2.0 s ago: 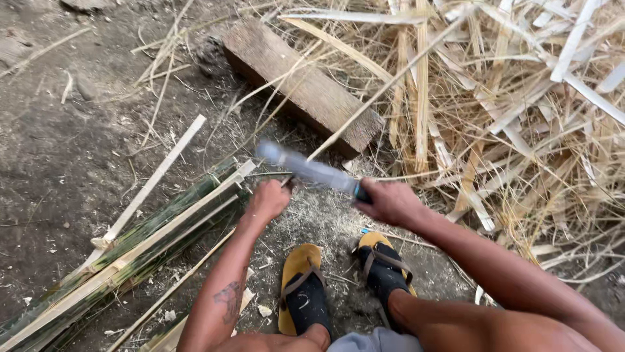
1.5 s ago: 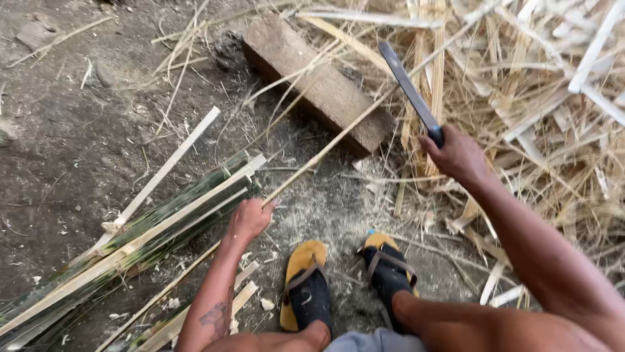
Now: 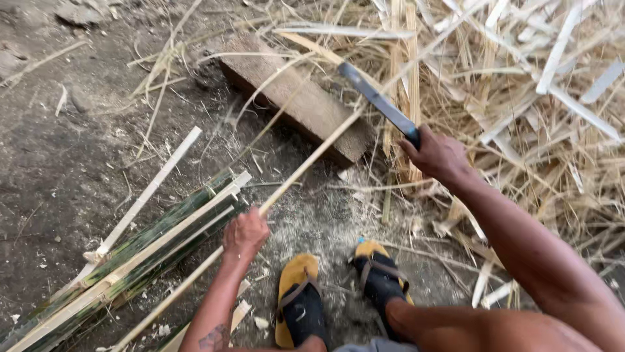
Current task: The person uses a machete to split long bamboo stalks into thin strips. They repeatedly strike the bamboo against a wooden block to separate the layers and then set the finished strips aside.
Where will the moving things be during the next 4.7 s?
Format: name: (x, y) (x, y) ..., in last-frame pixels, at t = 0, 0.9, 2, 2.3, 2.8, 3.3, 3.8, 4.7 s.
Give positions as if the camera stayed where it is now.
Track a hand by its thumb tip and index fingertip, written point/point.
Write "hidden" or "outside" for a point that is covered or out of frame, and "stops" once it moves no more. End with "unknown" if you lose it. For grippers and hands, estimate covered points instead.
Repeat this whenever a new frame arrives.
machete with dark handle: (385, 108) (374, 120) (339, 165) (332, 167) (354, 149) (406, 101) (330, 165) (313, 190)
long shaved bamboo strip: (278, 194) (270, 193) (274, 198) (271, 205) (267, 207) (268, 204) (272, 204) (266, 209)
left hand: (262, 217)/(257, 222) (258, 212)/(252, 220) (290, 188)/(287, 197) (277, 201)/(271, 206) (261, 221)/(256, 221) (278, 207)/(271, 213) (285, 200)/(282, 208) (286, 201)/(281, 204)
right hand: (397, 144)/(415, 146) (395, 160)/(410, 161) (375, 194)/(393, 183) (367, 196)/(381, 190) (395, 175)/(407, 171) (415, 152)/(429, 151) (364, 199)/(377, 195) (355, 208)/(368, 198)

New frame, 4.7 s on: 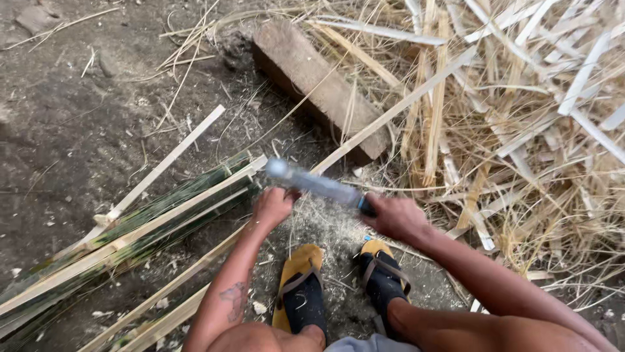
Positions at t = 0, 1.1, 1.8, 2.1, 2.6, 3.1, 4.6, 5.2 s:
machete with dark handle: (324, 188) (475, 82) (337, 179) (365, 146) (398, 113) (339, 177) (363, 160) (383, 150)
long shaved bamboo strip: (273, 202) (258, 220) (269, 208) (274, 201) (271, 205) (278, 199) (255, 207) (258, 206)
left hand: (294, 197)/(289, 199) (260, 220)/(256, 228) (286, 192)/(283, 199) (280, 197)/(277, 203) (280, 200)/(274, 206) (290, 188)/(284, 195) (260, 211)/(253, 219) (264, 207)/(257, 216)
right hand: (365, 209)/(379, 200) (465, 128)/(475, 137) (379, 199)/(392, 188) (392, 180)/(404, 178) (412, 155)/(425, 155) (373, 202)/(386, 192) (400, 195)/(411, 192) (426, 170)/(440, 161)

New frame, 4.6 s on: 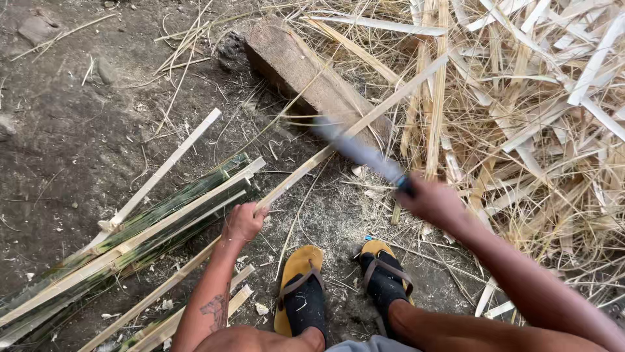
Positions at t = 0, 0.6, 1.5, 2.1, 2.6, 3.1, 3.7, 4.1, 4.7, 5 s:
machete with dark handle: (367, 156) (387, 146) (389, 189) (478, 179) (481, 91) (543, 54) (354, 181) (314, 193) (308, 179) (311, 205)
long shaved bamboo strip: (262, 205) (265, 204) (247, 203) (273, 209) (260, 155) outside outside outside outside outside
left hand: (266, 209)/(261, 218) (270, 206)/(264, 215) (262, 210)/(243, 186) (279, 207)/(272, 203) (264, 154)/(255, 166) outside outside (114, 109)/(184, 158) (52, 182)/(148, 220) (55, 189)/(146, 228)
right hand: (405, 191)/(417, 188) (431, 165)/(447, 155) (384, 224)/(386, 225) (478, 207)/(488, 218) (458, 174)/(457, 166) (462, 157)/(464, 149) (364, 236)/(370, 226) (325, 252)/(341, 252) (327, 251)/(325, 241) (326, 253)/(325, 242)

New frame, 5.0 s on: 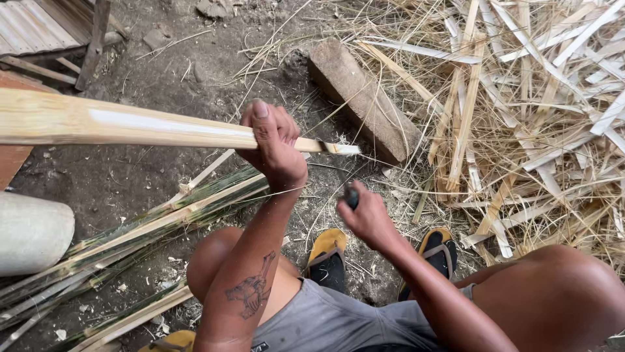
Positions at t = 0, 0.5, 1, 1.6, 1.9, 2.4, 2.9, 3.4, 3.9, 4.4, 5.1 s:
machete with dark handle: (342, 171) (348, 168) (359, 150) (362, 119) (382, 141) (386, 140) (359, 134) (357, 155) (387, 156) (391, 166) (362, 142)
long shaved bamboo strip: (205, 134) (204, 139) (223, 109) (247, 18) (244, 29) (234, 19) (239, 45) (227, 64) (220, 43) (227, 45) (244, 78)
left hand: (257, 106)/(273, 134) (252, 110)/(273, 136) (259, 88)/(277, 112) outside/(310, 39) outside/(294, 40) outside/(278, 41) (271, 17)/(286, 59) (251, 34)/(267, 75) (241, 13)/(258, 56) (231, 30)/(259, 47) (273, 51)/(290, 91)
right hand: (347, 204)/(348, 199) (350, 199)/(355, 198) (357, 180)/(361, 185) (361, 157)/(365, 156) (375, 162)/(378, 167) (382, 170)/(386, 173) (367, 187)/(369, 190) (361, 186)/(366, 184) (375, 185)/(378, 185) (384, 187)/(390, 187) (360, 196)/(360, 200)

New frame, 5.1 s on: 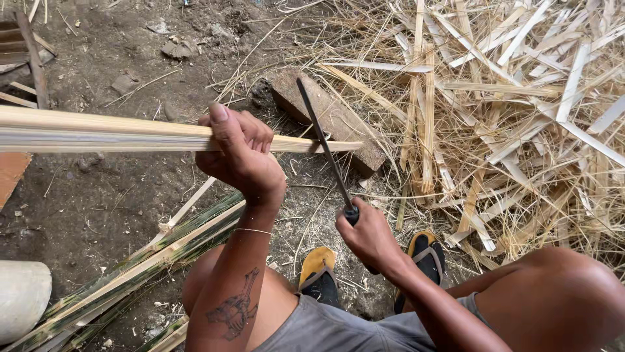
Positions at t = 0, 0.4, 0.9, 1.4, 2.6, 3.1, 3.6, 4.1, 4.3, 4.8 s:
machete with dark handle: (333, 164) (378, 176) (339, 161) (378, 172) (342, 146) (328, 149) (365, 164) (320, 135) (349, 151) (374, 171)
long shaved bamboo strip: (190, 138) (185, 128) (204, 126) (176, 112) (228, 86) (220, 90) (214, 78) (214, 84) (205, 91) (193, 90)
left hand: (216, 106)/(243, 140) (204, 98)/(230, 132) (241, 109)/(241, 138) (204, 94)/(216, 127) (288, 97)/(289, 106) (278, 96)/(279, 106) (253, 78)/(254, 90) (263, 85)/(267, 96) (249, 87)/(254, 96) (232, 77)/(239, 89)
right hand: (340, 219)/(342, 222) (372, 199)/(376, 205) (346, 215)/(350, 218) (374, 202)/(377, 205) (352, 206)/(356, 210) (355, 206)/(356, 204) (375, 198)/(377, 200) (344, 203)/(346, 201) (352, 198)/(353, 194) (376, 193)/(378, 194)

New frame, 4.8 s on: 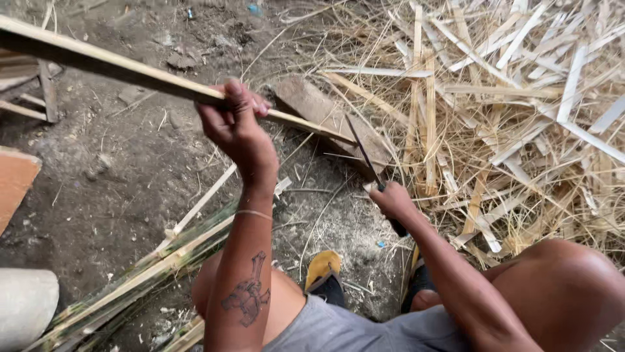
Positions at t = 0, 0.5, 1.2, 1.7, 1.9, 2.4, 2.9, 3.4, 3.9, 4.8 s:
machete with dark handle: (373, 172) (351, 157) (368, 177) (356, 164) (388, 166) (399, 155) (317, 186) (294, 219) (293, 213) (299, 200)
long shaved bamboo strip: (195, 92) (187, 93) (219, 48) (210, 52) (199, 82) (215, 220) (170, 277) (151, 311) (140, 309) (113, 336)
left hand: (232, 80)/(239, 91) (220, 78)/(229, 90) (222, 29)/(228, 34) (188, 34)/(191, 32) (217, 72)/(223, 69) (276, 173)/(285, 169) (176, 267)/(182, 269) (245, 246)/(241, 243) (227, 241)/(225, 251) (205, 234)/(204, 229)
right hand: (375, 194)/(377, 195) (358, 194)/(359, 193) (370, 194)/(372, 199) (348, 191)/(355, 202) (373, 179)/(378, 185) (387, 172)/(393, 176) (327, 208)/(342, 206) (309, 240)/(324, 234) (308, 233)/(321, 225) (304, 225)/(317, 228)

